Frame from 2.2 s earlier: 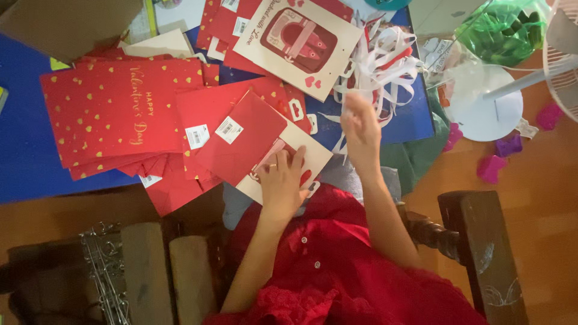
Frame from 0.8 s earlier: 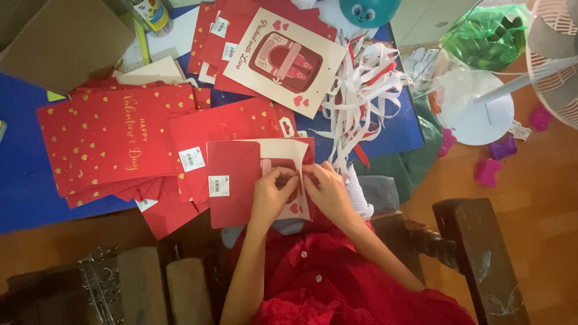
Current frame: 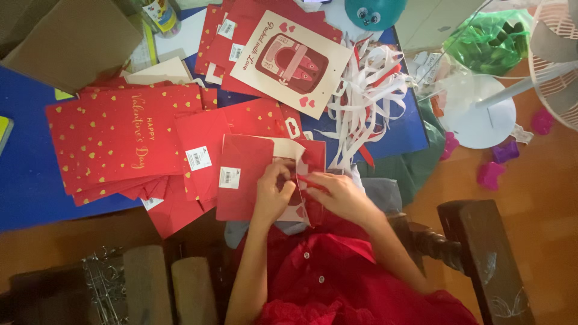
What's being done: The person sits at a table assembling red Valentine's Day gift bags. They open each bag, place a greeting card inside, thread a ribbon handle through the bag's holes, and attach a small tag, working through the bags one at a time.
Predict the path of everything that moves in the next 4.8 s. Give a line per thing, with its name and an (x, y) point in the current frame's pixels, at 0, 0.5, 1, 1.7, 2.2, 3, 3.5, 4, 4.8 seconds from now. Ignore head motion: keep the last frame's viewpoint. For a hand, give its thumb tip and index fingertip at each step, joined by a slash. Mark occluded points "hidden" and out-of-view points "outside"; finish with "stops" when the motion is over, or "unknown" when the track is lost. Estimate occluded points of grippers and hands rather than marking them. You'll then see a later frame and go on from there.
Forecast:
cream and red 'Packed with Love' gift bag: (269, 179) (271, 176) (271, 175) (270, 176) (254, 170) stops
red ribbon handle: (303, 183) (295, 179) (295, 173) (287, 177) (276, 166) (278, 165) (273, 162) (262, 174) (239, 157)
left hand: (288, 181)/(287, 176) (284, 184)/(284, 183) (304, 176)/(304, 169) (303, 171)/(304, 168) (284, 165)/(283, 159) (280, 160)/(280, 161) (285, 162)/(285, 162) (269, 160)/(271, 161) (296, 182)/(283, 173)
right hand: (307, 190)/(303, 175) (314, 183)/(314, 172) (314, 177)/(312, 173) (312, 177)/(310, 171) (296, 174)/(292, 170) (300, 170)/(295, 169) (298, 170)/(295, 168) (301, 171)/(298, 168) (305, 174)/(299, 163)

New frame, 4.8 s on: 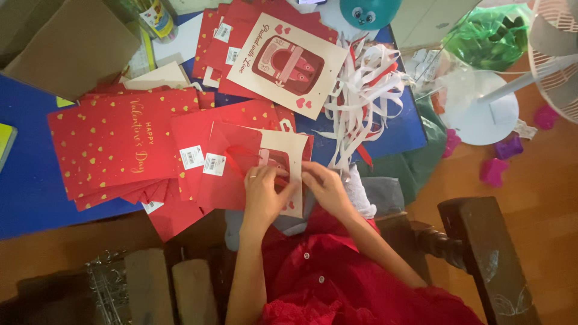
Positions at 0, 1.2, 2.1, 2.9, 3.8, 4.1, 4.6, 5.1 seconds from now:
red ribbon handle: (238, 159) (249, 158) (301, 181) (300, 180) (297, 185) stops
left hand: (296, 183)/(283, 174) (290, 179)/(281, 184) (292, 178)/(284, 183) (289, 177)/(281, 180) (291, 181)/(283, 184) stops
right hand: (305, 174)/(299, 164) (308, 177)/(307, 174) (311, 179)/(309, 169) (308, 175)/(309, 169) (292, 186)/(293, 179) (297, 187)/(298, 183) stops

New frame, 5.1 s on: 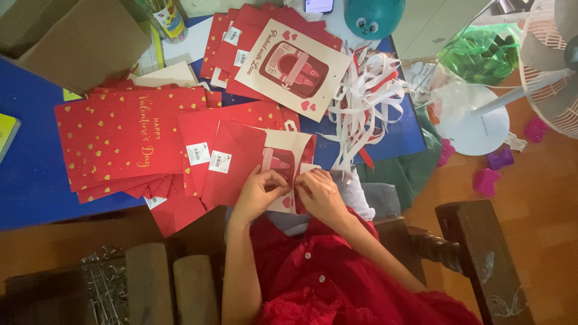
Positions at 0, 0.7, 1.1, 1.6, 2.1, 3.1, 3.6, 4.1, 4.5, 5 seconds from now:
cream and red 'Packed with Love' gift bag: (259, 166) (259, 166) (259, 166) (259, 166) (260, 166) (271, 157) (288, 69) (293, 70) (291, 67) (280, 62)
red ribbon handle: (299, 191) (299, 191) (308, 185) (319, 176) (330, 168) (414, 139) stops
red gift bag with gold hearts and barcode sticker: (217, 127) (217, 127) (217, 127) (217, 127) (217, 127) (217, 127) (217, 127) (233, 149) stops
left hand: (288, 188)/(285, 186) (288, 189)/(282, 190) (290, 192)/(285, 192) (295, 189)/(289, 189) (292, 186)/(286, 180) (289, 177)/(289, 176) (292, 165)/(284, 155) (291, 160)/(273, 135) (285, 167)/(273, 143) (298, 149)/(284, 125)
right hand: (300, 187)/(299, 184) (301, 186)/(298, 183) (301, 187)/(298, 184) (307, 189)/(303, 184) (344, 116)/(338, 114) (304, 197)/(302, 170) (346, 113)/(363, 84) (315, 163)/(309, 152) (326, 113)/(323, 88) (321, 106)/(313, 98)

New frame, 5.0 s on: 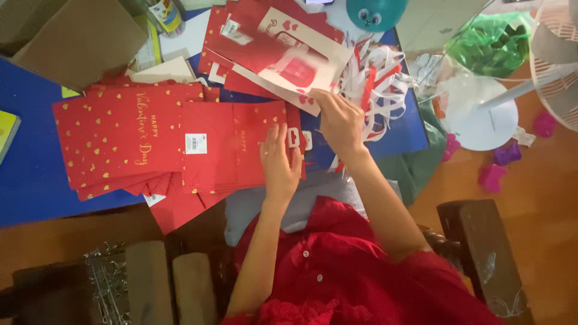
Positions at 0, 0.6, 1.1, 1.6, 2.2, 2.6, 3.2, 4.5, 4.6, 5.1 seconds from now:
cream and red 'Packed with Love' gift bag: (280, 56) (274, 173) (272, 172) (271, 171) (265, 175) (261, 173) (263, 172) stops
red ribbon handle: hidden (316, 161) hidden hidden (298, 172) (292, 174) (291, 179) (275, 149) (289, 153) (278, 155)
red gift bag with gold hearts and barcode sticker: (235, 144) (231, 124) stops
left hand: (299, 145)/(285, 120) (316, 167)/(297, 148) (312, 161)/(303, 152) (310, 161)/(304, 160) (295, 168)/(292, 167) (284, 169)/(285, 169) (293, 165)/(290, 165) (288, 152)/(278, 141) (297, 154)/(290, 142) (276, 150)/(268, 141)
right hand: (322, 102)/(314, 92) (318, 139)/(316, 126) (317, 159)/(317, 139) (310, 172)/(309, 149) (301, 164)/(301, 150) (308, 159)/(305, 159) (299, 155)/(295, 156) stops

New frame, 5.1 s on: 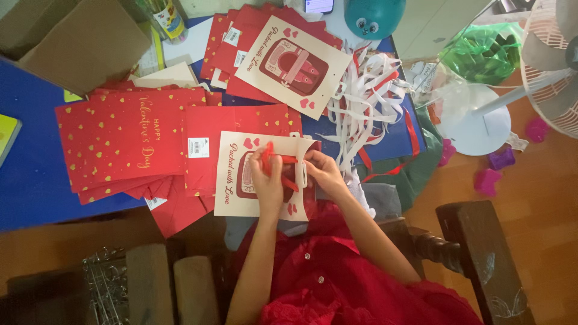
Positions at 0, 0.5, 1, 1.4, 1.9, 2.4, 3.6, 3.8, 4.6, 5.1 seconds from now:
red ribbon handle: (278, 160) (284, 160) (293, 166) (290, 177) (284, 171) (276, 186) (231, 186) (231, 186) (237, 181) (239, 181)
white plastic hang tag: (303, 174) (304, 175) (306, 174) (309, 175) (310, 174) (312, 173) (310, 160) (303, 163) (295, 163) (291, 164)
left hand: (276, 155)/(268, 146) (295, 165)/(295, 157) (291, 162)/(289, 160) (294, 163)/(294, 161) (281, 154)/(283, 156) (249, 159)/(228, 144) (301, 181)/(293, 179) (310, 184)/(296, 179) (294, 177)/(288, 180) (293, 179)/(286, 182)
right hand: (299, 156)/(296, 159) (299, 158)/(296, 158) (302, 155)/(298, 159) (302, 158)/(296, 162) (304, 155)/(301, 156) (303, 154)/(299, 153) (311, 179)/(307, 176) (309, 183)/(306, 174) (300, 180)/(301, 174) (298, 180)/(300, 165)

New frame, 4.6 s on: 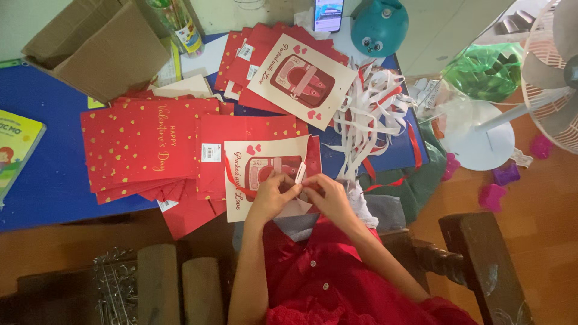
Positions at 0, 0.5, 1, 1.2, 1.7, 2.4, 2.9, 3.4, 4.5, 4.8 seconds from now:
red ribbon handle: (244, 189) (246, 188) (308, 177) (316, 168) (310, 182) (321, 162) (332, 157) (331, 158) (322, 167) (322, 166)
right hand: (305, 189)/(306, 183) (303, 190)/(305, 175) (306, 185)/(306, 179) (322, 174)/(328, 158) (315, 179)/(317, 176) (310, 190)/(309, 186) (307, 190)/(305, 180) (312, 188)/(313, 184) (316, 191)/(305, 185) (321, 186)/(310, 181)

